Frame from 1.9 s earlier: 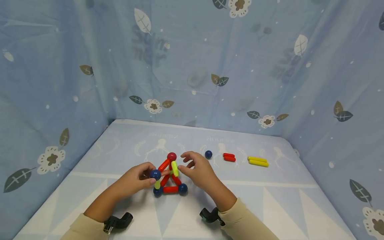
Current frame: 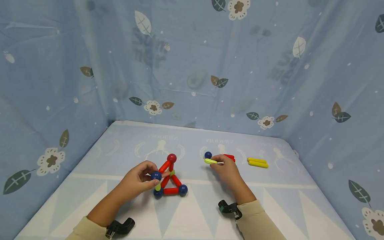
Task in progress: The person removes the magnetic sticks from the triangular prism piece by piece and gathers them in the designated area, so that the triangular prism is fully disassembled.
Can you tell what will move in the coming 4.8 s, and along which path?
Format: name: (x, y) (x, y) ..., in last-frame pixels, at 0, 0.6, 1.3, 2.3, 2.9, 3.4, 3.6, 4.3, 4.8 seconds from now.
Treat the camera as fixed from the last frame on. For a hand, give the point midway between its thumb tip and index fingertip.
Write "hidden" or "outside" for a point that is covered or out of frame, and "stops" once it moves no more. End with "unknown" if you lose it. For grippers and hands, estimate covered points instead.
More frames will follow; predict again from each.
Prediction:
short lime-green magnetic stick: (211, 161) (229, 164) stops
dark blue magnetic ball: (183, 190) (183, 190) (183, 190) (183, 185) (189, 180) (192, 181) (192, 181) (193, 182) (196, 172)
short red magnetic stick: (171, 191) (171, 191) (171, 191) (171, 188) (178, 184) (180, 187) stops
short red magnetic stick: (176, 181) (176, 181) (176, 181) (177, 178) (181, 174) (183, 176) stops
dark blue magnetic ball: (158, 193) (158, 193) (158, 193) (159, 192) (166, 188) (170, 193) stops
left hand: (157, 177) (157, 177) (157, 176) (151, 173) (146, 177) (147, 189) stops
right hand: (209, 163) (229, 164) (232, 162) (182, 179) (183, 181) (184, 183) (184, 183) (185, 185) (189, 173)

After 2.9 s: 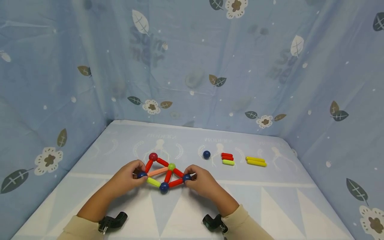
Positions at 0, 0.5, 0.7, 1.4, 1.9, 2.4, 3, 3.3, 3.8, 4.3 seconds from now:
dark blue magnetic ball: (187, 179) (190, 180) (190, 180) (191, 181) (194, 171) (202, 150) (201, 153) (199, 154) (198, 154) hidden
left hand: (144, 176) (145, 188) stops
right hand: (181, 180) (183, 182) (182, 182) (183, 185) (187, 172) (198, 150) (196, 153) (194, 155) (195, 154) (186, 156)

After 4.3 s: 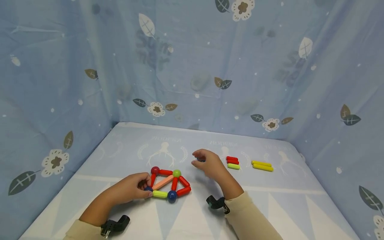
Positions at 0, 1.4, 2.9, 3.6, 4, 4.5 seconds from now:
short red magnetic stick: (184, 191) (184, 182) (187, 187) (201, 179) (210, 178) (222, 178)
right hand: (191, 160) (178, 186) (182, 189) (196, 181) (206, 179) (218, 178)

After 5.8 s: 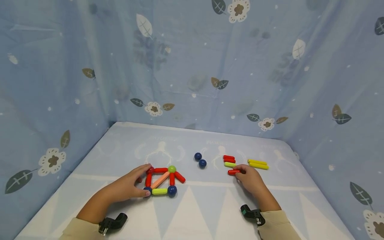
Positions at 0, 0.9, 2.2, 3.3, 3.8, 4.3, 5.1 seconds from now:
short red magnetic stick: (179, 177) (179, 177) (179, 177) (180, 178) (182, 172) (184, 175) (187, 179)
right hand: (233, 172) (234, 171) (223, 170) (177, 180) (180, 174) (182, 176) (186, 179)

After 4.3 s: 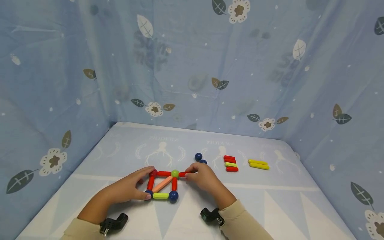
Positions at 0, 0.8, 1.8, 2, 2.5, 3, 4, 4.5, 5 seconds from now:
short red magnetic stick: (185, 175) (188, 179) (210, 179) (214, 178) (227, 177) (231, 174) (232, 172) (232, 172) hidden
right hand: (183, 176) (187, 179) (210, 178) (214, 178) (227, 176) (232, 174) (235, 171) (235, 169) (210, 170)

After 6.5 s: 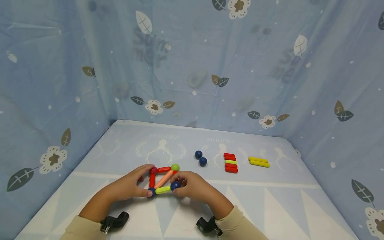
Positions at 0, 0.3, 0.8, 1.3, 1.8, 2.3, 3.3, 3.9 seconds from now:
dark blue magnetic ball: (175, 186) (178, 185) (180, 187) (178, 189) (182, 183) (197, 171) (209, 153) (208, 154)
right hand: (170, 189) (171, 188) (175, 191) (170, 194) (176, 187) (191, 172) (204, 151) (204, 153)

